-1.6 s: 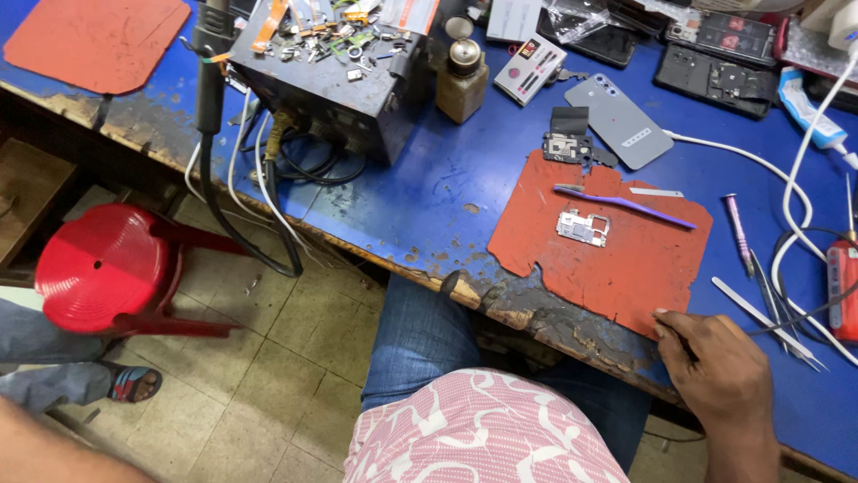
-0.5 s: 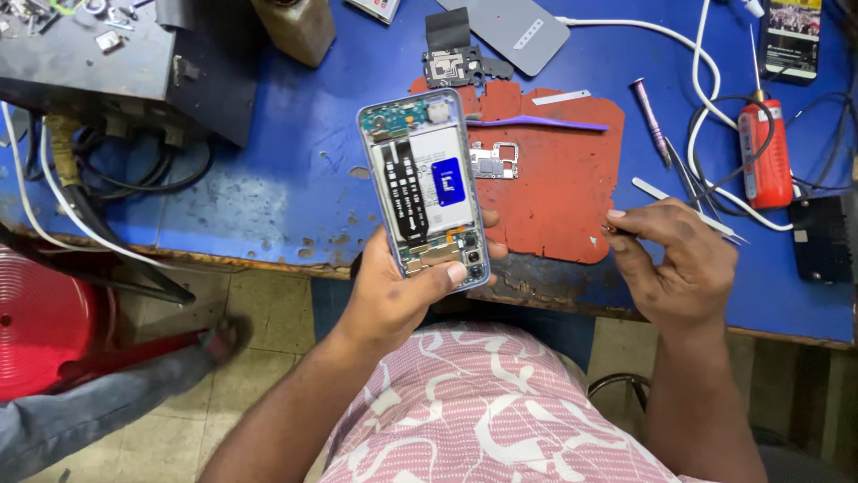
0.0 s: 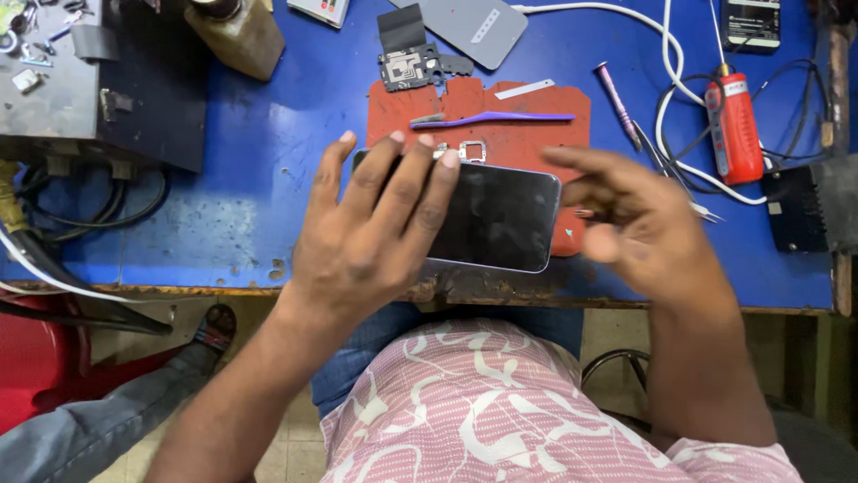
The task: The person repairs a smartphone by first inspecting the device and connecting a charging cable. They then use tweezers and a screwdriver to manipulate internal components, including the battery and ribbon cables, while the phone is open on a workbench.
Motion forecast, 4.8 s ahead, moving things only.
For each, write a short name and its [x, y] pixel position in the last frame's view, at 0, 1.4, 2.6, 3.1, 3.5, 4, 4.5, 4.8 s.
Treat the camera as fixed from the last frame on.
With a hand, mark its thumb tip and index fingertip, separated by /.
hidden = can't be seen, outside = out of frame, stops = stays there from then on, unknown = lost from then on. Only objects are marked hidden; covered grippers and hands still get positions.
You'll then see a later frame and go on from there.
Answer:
blue smartphone with open back: [463, 212] [417, 165] [439, 141] [517, 25] [531, 27] [523, 42] [531, 44] [531, 45]
black charging cable: [684, 152] [651, 168] [669, 153] [691, 114] stops
left hand: [427, 201]/[449, 152] [430, 169]/[423, 141] [468, 162]/[453, 123] [544, 49]/[545, 24] [524, 53]/[527, 15] [510, 55]/[516, 22] [516, 53]/[520, 6] [505, 24]/outside
right hand: [579, 244]/[561, 165] [519, 220]/[525, 198] [535, 204]/[543, 166] [546, 96]/[530, 57] [551, 104]/[538, 80] [549, 99]/[525, 68] [611, 49]/[516, 51] [609, 49]/[513, 61]

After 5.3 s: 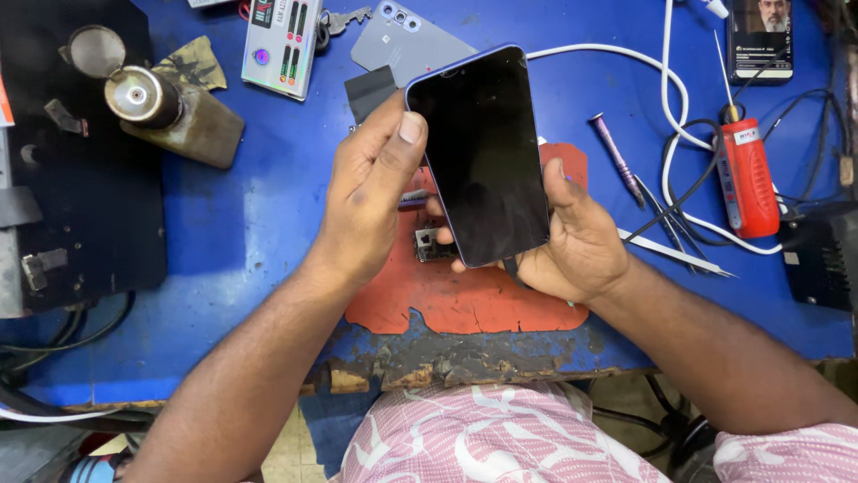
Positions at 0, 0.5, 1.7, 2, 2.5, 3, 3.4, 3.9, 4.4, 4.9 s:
blue smartphone with open back: [479, 157] [477, 156] [472, 161] [472, 162] [460, 175] [461, 176] [466, 182] stops
left hand: [414, 120]/[454, 120] [410, 117]/[456, 106] [407, 129]/[454, 110] [410, 131]/[447, 91] [349, 118]/[460, 84] [370, 128]/[462, 116] [386, 137]/[468, 126] [401, 142]/[472, 135] [391, 134]/[468, 128] [389, 135]/[466, 121]
right hand: [560, 158]/[454, 163] [560, 159]/[454, 161] [552, 166]/[451, 167] [548, 184]/[448, 172] [475, 241]/[500, 144] [469, 246]/[497, 156] [468, 252]/[486, 161] [472, 247]/[475, 160] [469, 248]/[469, 165] [474, 246]/[468, 169]

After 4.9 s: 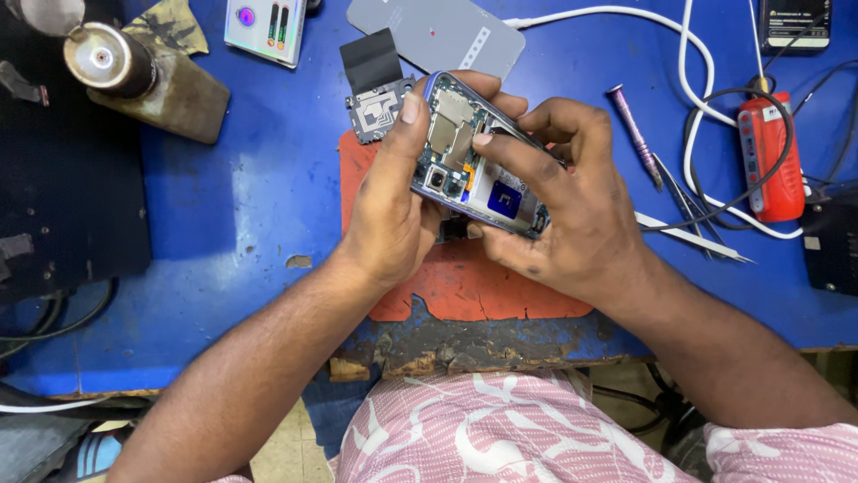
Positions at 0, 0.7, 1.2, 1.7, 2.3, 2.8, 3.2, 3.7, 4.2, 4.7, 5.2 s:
blue smartphone with open back: [483, 158] [509, 126] [497, 116] [494, 109] [502, 125] [450, 140] [445, 153] [385, 134] [462, 209] [578, 89] [579, 93]
small phone motherboard: [456, 229] [456, 229] [456, 229] [456, 229] [456, 229] [456, 229] [456, 229] [456, 229] [456, 229] [456, 229] [471, 211]
left hand: [399, 101]/[485, 86] [474, 127]/[463, 91] [467, 120]/[453, 87] [461, 113]/[447, 88] [471, 124]/[457, 93] [574, 233]/[614, 198] [606, 289]/[686, 231] [608, 227]/[669, 107] [426, 84]/outside [451, 180]/[434, 152] [452, 244]/[445, 192]
right hand: [485, 227]/[485, 142] [588, 150]/[507, 114] [538, 175]/[520, 133] [524, 181]/[512, 140] [569, 174]/[503, 126] [577, 183]/[506, 132] [552, 161]/[487, 132] [512, 201]/[470, 157] [533, 199]/[434, 211] [690, 87]/[537, 63] [688, 86]/[537, 62]

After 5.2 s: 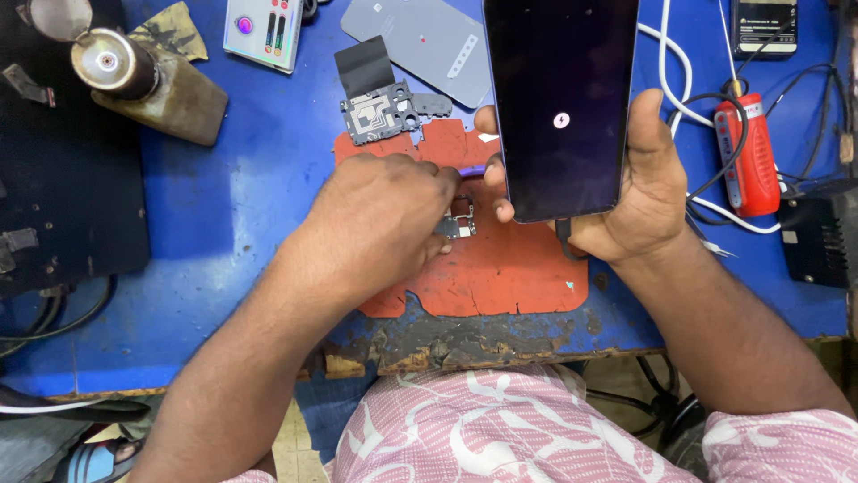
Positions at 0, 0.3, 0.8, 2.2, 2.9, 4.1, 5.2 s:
blue smartphone with open back: [559, 101] [564, 101] [545, 100] [537, 100] [534, 104] [560, 98] [575, 89]
small phone motherboard: [456, 220] [444, 217] [367, 110] [303, 82] [300, 77] [284, 119] [284, 119]
purple toothbrush: [472, 172] [472, 172] [472, 172] [472, 172] [472, 172] [463, 178] [524, 224]
left hand: [441, 251]/[433, 200] [429, 240]/[411, 190] [370, 138]/[334, 95] [304, 117]/[277, 48] [322, 77]/[289, 51] [440, 172]/[422, 156] [498, 183]/[515, 145]
right hand: [664, 92]/[519, 70] [667, 96]/[523, 70] [649, 95]/[506, 81] [636, 98]/[501, 85] [635, 97]/[499, 90] [656, 96]/[517, 75] [695, 75]/[539, 70]

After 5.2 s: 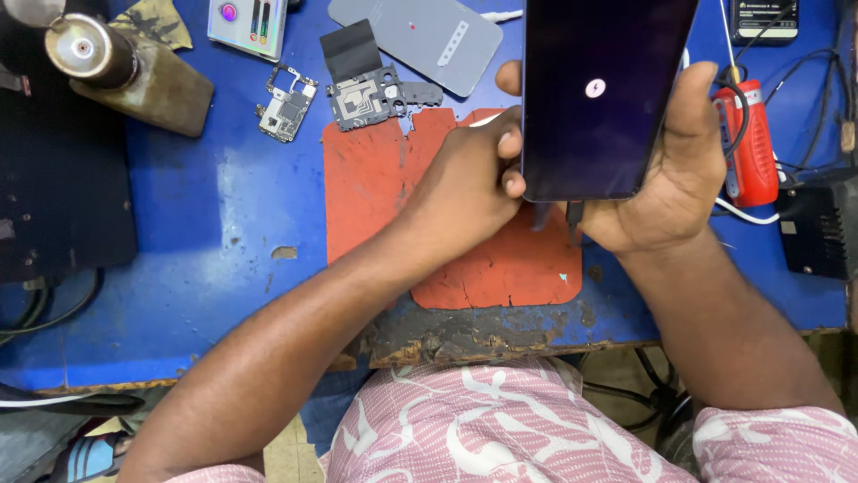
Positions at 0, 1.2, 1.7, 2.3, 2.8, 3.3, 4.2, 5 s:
blue smartphone with open back: [599, 78] [534, 98] [492, 125] [465, 130] [475, 124] [461, 124] [493, 82] [490, 80]
purple toothbrush: [540, 215] [598, 63] stops
left hand: [514, 175]/[532, 136] [465, 105]/[472, 120] [487, 202]/[501, 55] [493, 179]/[504, 70] [502, 175]/[512, 78] [488, 170]/[498, 67] [500, 166]/[467, 59] [485, 126]/[479, 96]
right hand: [724, 65]/[562, 59] [629, 110]/[513, 123] [503, 202]/[536, 129] [836, 38]/[824, 28] [805, 30]/[801, 38] [703, 59]/[697, 57] [543, 151]/[547, 92] [539, 152]/[536, 99]

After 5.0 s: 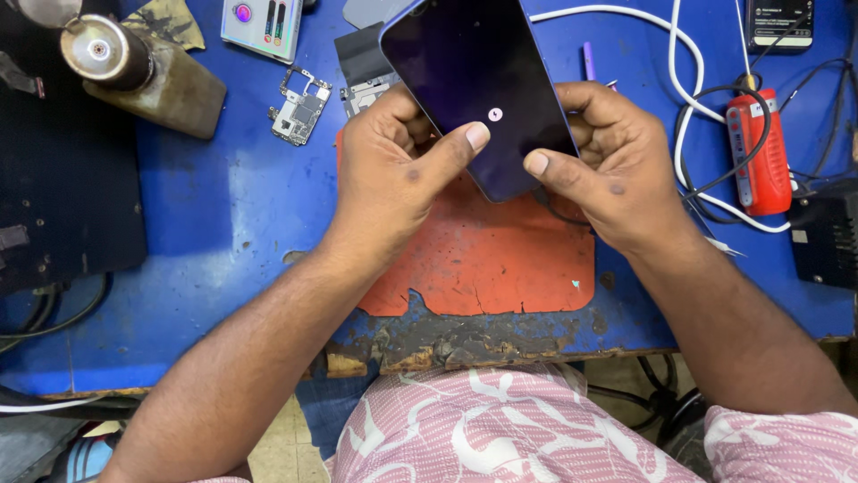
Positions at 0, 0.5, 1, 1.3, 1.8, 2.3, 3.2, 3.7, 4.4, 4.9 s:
blue smartphone with open back: [479, 89] [476, 101] [470, 101] [475, 99] [492, 113] [479, 207] [435, 244] [437, 248] [443, 252] [457, 242]
perforated metal tweezers: [671, 197] [671, 197] [671, 197] [671, 197] [671, 197] [671, 197] [671, 197] [636, 148] [565, 105] [544, 110]
left hand: [477, 132]/[471, 103] [458, 108]/[456, 80] [458, 106]/[452, 79] [463, 109]/[457, 80] [474, 99]/[473, 73] [375, 114]/[415, 74] [412, 162]/[443, 145] [456, 208]/[458, 190] [454, 228]/[465, 224] [451, 227]/[465, 220]
right hand: [532, 158]/[529, 105] [528, 163]/[524, 114] [552, 146]/[523, 114] [542, 151]/[525, 114] [562, 131]/[536, 88] [529, 217]/[532, 196] [584, 223]/[575, 214] [635, 159]/[641, 148] [595, 121]/[592, 107] [531, 175]/[541, 150]

